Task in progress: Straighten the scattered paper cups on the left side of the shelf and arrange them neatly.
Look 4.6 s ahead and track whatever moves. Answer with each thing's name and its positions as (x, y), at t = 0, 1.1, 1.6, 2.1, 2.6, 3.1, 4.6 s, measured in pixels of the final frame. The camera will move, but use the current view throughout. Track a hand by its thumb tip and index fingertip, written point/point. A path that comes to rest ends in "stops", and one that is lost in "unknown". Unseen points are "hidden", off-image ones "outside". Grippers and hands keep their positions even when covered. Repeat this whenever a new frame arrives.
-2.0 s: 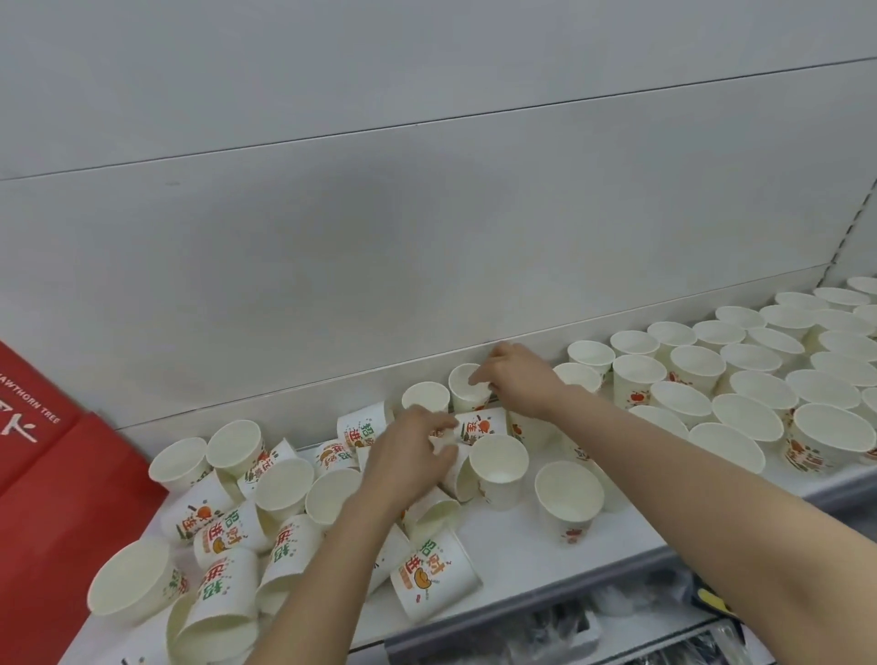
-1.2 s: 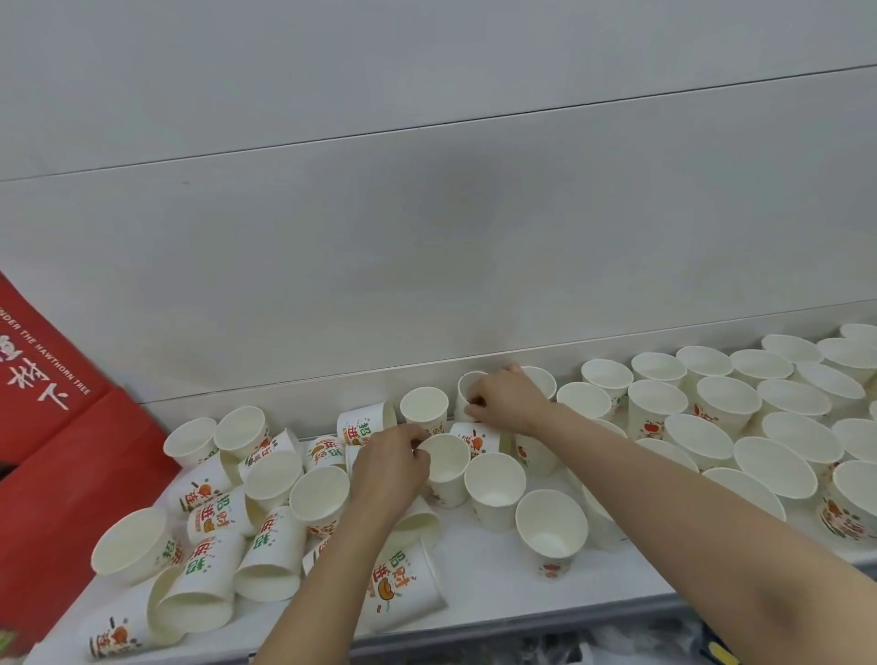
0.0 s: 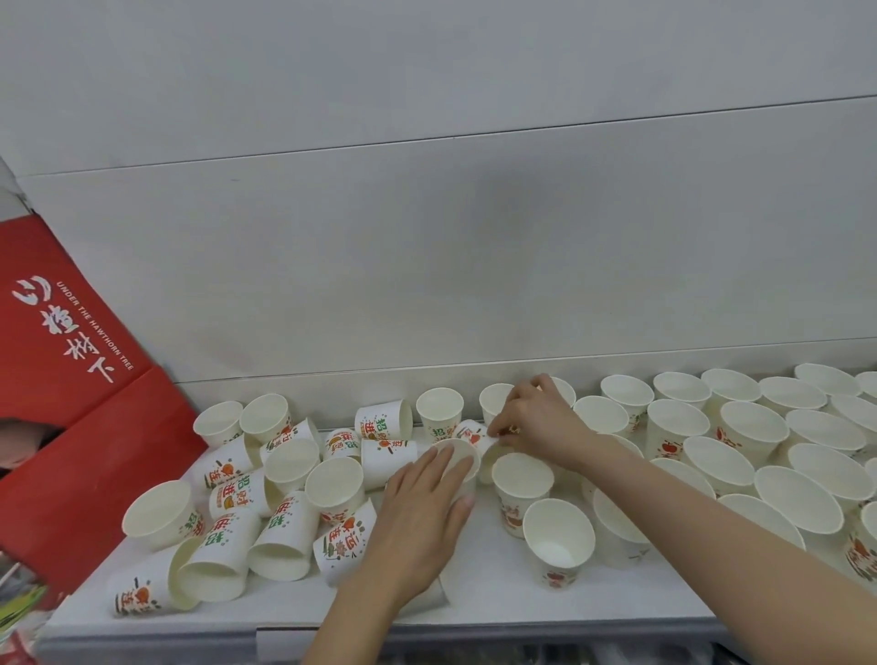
printed white paper cup: (456, 463) (438, 449) stops
printed white paper cup: (425, 592) (411, 570) (469, 556) (567, 581) (695, 571) (688, 563) (693, 572)
printed white paper cup: (345, 543) (345, 543) (352, 541) (433, 560) (465, 545) (489, 548) (490, 533)
left hand: (467, 493)/(470, 446) (402, 603)/(401, 535) (382, 568)/(387, 502) (466, 570)/(434, 489) (459, 536)/(444, 482) (471, 557)/(448, 499) (320, 487)/(279, 440)
right hand: (496, 431)/(487, 429) (415, 602)/(432, 559) (464, 567)/(460, 546) (562, 614)/(555, 582) (703, 604)/(693, 573) (684, 590)/(692, 548) (423, 528)/(431, 484)

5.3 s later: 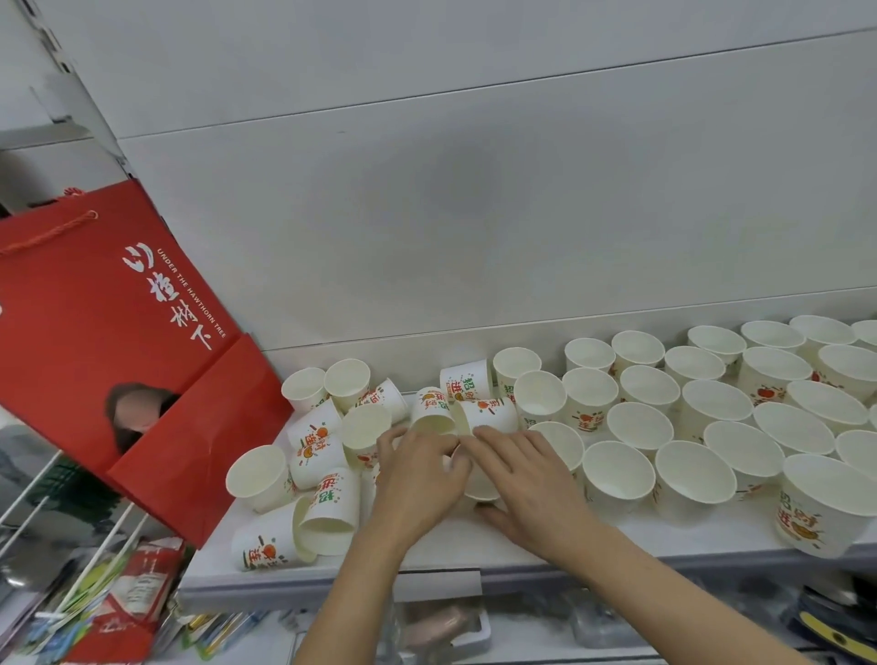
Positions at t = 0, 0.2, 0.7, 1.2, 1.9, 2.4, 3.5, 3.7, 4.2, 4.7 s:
printed white paper cup: (480, 480) (489, 469) (500, 474) (498, 474) (497, 473) (494, 472) (502, 475) stops
printed white paper cup: (409, 498) (409, 498) (409, 498) (409, 498) (409, 498) (409, 498) (405, 499) (434, 531) (574, 510) (549, 508)
printed white paper cup: (330, 511) (330, 511) (330, 511) hidden hidden hidden (361, 520) (377, 504) (458, 491) (443, 488)
printed white paper cup: (271, 540) (271, 540) (271, 540) (271, 540) (271, 540) (271, 540) (271, 540) (271, 540) (271, 540) (252, 539)
printed white paper cup: (432, 410) (432, 410) (432, 410) (432, 410) (432, 410) (448, 404) (436, 410) stops
left hand: (457, 443)/(469, 452) (471, 409)/(465, 375) (487, 438)/(488, 390) (468, 385)/(493, 365) (431, 398)/(445, 360) (429, 385)/(435, 378) (379, 526)/(358, 461) (385, 529)/(366, 472) (483, 509)/(464, 437) (342, 550)/(331, 475)
right hand: (484, 512)/(469, 439) (490, 512)/(490, 436) (481, 508)/(494, 440) (473, 479)/(494, 423) (469, 480)/(495, 429) (458, 478)/(487, 432) (409, 543)/(416, 489) (424, 564)/(430, 493) (549, 521)/(578, 466) (525, 512)/(541, 457)

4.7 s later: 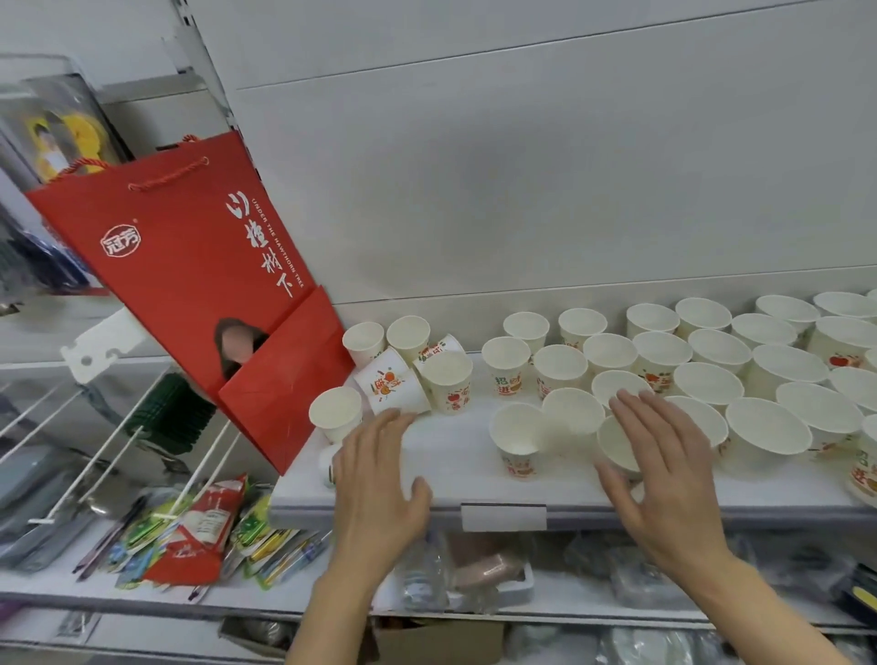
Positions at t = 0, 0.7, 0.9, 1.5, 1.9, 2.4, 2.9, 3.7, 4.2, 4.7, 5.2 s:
printed white paper cup: (333, 466) (444, 432) (450, 433) (453, 449) stops
printed white paper cup: (395, 391) (395, 391) (395, 391) (410, 394) (427, 389) (419, 400) (419, 400) (445, 382) (447, 390) stops
printed white paper cup: (381, 372) (381, 372) (381, 372) (381, 372) (381, 372) (381, 372) (383, 368) (414, 363) (414, 387) stops
printed white paper cup: (441, 351) (441, 351) (441, 351) (441, 351) (445, 353) (457, 346) (464, 344) (475, 341) stops
left hand: (420, 477)/(410, 410) (444, 451)/(434, 389) (460, 455)/(443, 387) (410, 406)/(414, 368) (446, 401)/(418, 347) (427, 404)/(407, 344) (379, 359)/(362, 344) (419, 381)/(394, 346) (360, 334)/(363, 317) (357, 355)/(369, 349) (371, 351)/(376, 343)
right hand: (599, 449)/(617, 399) (435, 388)/(447, 336) (433, 390)/(445, 349) (442, 364)/(456, 336) (451, 344)/(469, 333) (454, 339)/(455, 335) (408, 349)/(424, 348) (444, 399)/(448, 369) (421, 355)/(426, 343) (432, 354)/(423, 352) (429, 347)/(415, 332)

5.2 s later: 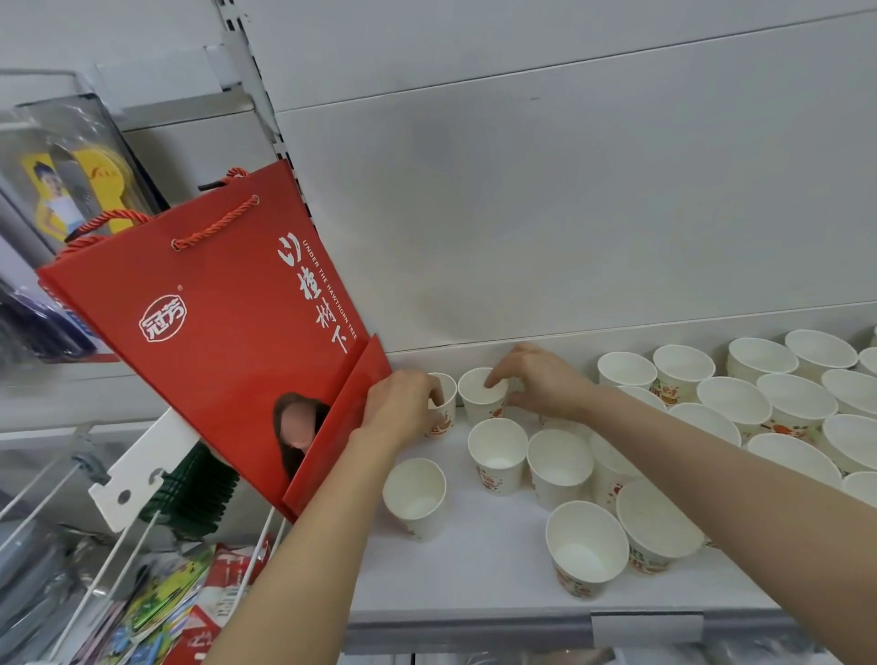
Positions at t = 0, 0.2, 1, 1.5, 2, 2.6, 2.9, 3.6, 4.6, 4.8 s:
printed white paper cup: (586, 547) (586, 547) (586, 547) (586, 547) (586, 547) (586, 547) (570, 546) (428, 504) (422, 488) (421, 491)
printed white paper cup: (417, 496) (417, 496) (416, 497) (432, 474) (432, 451) (428, 439) stops
printed white paper cup: (560, 465) (560, 465) (560, 465) (560, 465) (560, 465) (560, 465) (560, 465) (538, 477) (488, 491) (486, 493)
printed white paper cup: (497, 454) (497, 454) (496, 453) (490, 452) (484, 440) stops
left hand: (437, 408)/(440, 398) (425, 403)/(435, 400) (429, 535)/(416, 505) (429, 491)/(431, 472) (424, 455)/(429, 446) (615, 615)/(559, 483) (609, 575)/(551, 496) (450, 553)/(381, 477) (446, 523)/(409, 483) (447, 535)/(403, 467)
right hand: (505, 400)/(486, 382) (499, 398)/(488, 389) (489, 469)/(495, 443) (503, 460)/(495, 448) (502, 444)/(492, 443) (585, 432)/(583, 422) (604, 446)/(598, 429) (537, 496)/(551, 448) (466, 523)/(503, 468) (468, 526)/(525, 457)

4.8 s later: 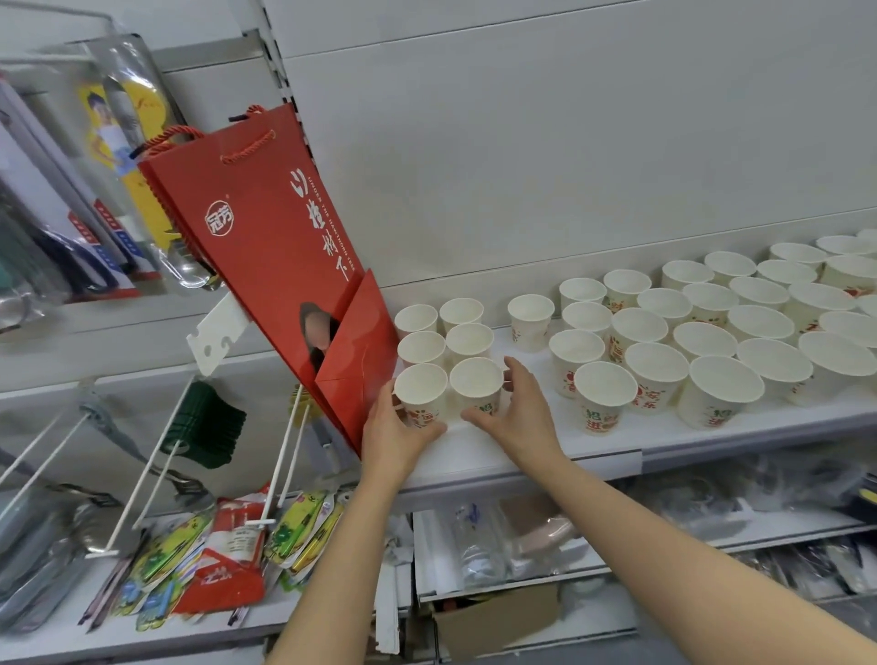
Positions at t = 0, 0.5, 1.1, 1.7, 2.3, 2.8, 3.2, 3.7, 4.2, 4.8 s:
printed white paper cup: (655, 374) (655, 374) (651, 373) (505, 410) (490, 422) (486, 423) stops
printed white paper cup: (604, 396) (604, 396) (539, 407) (435, 424) (434, 433) stops
printed white paper cup: (530, 318) (530, 318) (530, 318) (530, 318) (530, 318) (530, 318) (530, 318) (524, 315) (518, 309) (514, 305)
printed white paper cup: (582, 293) (582, 293) (582, 293) (582, 293) (582, 293) (582, 293) (582, 293) (580, 293) (554, 300) (555, 299)
left hand: (445, 423)/(404, 376) (602, 422)/(539, 369) (574, 415)/(510, 385) (470, 423)/(404, 400) (443, 380)/(400, 363) (466, 390)/(439, 370) (493, 327)/(486, 304) (517, 314)/(521, 303) (517, 314)/(520, 306) (584, 368)/(552, 343)
right hand: (463, 411)/(505, 358) (650, 426)/(659, 390) (637, 378)/(672, 347) (487, 433)/(512, 376) (472, 447)/(496, 386) (465, 454)/(491, 395) (587, 346)/(585, 333) (599, 302)/(587, 303) (581, 304)/(571, 310) (594, 334)/(584, 301)

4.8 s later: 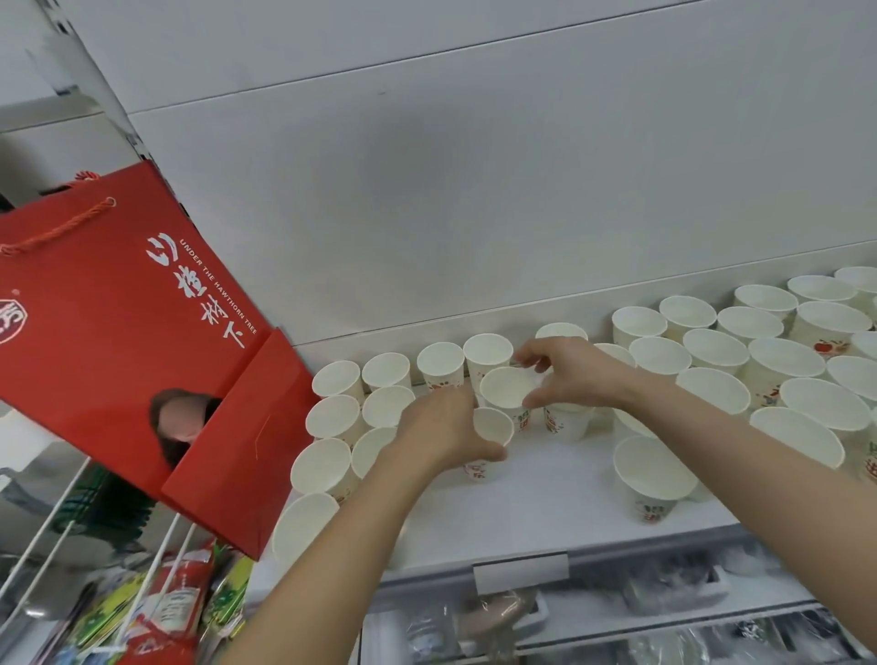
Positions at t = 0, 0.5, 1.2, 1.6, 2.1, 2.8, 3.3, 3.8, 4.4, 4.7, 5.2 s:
printed white paper cup: (654, 477) (654, 477) (654, 477) (654, 477) (654, 477) (602, 487) (548, 463) (530, 459) (518, 451) (510, 446) hidden
printed white paper cup: (486, 439) (449, 421) (447, 413) stops
printed white paper cup: (566, 415) hidden hidden hidden (583, 404) (483, 470) (473, 468) (462, 474) (459, 463) (459, 452) (454, 464)
left hand: (503, 447)/(473, 414) (461, 432)/(446, 395) (459, 431)/(438, 393) (465, 423)/(442, 363) (578, 419)/(581, 396) (475, 471)/(472, 468) (482, 479)/(450, 414) (472, 476)/(468, 454) (467, 489)/(446, 398) (472, 470)/(450, 392) (592, 445)/(585, 402)
right hand: (520, 403)/(514, 361) (490, 412)/(508, 375) (496, 428)/(514, 374) (497, 422)/(513, 367) (671, 417)/(669, 394) (599, 495)/(598, 486) (559, 498)/(569, 410) (521, 486)/(533, 421) (498, 479)/(529, 400) (497, 468)/(514, 404) (685, 483)/(693, 447)

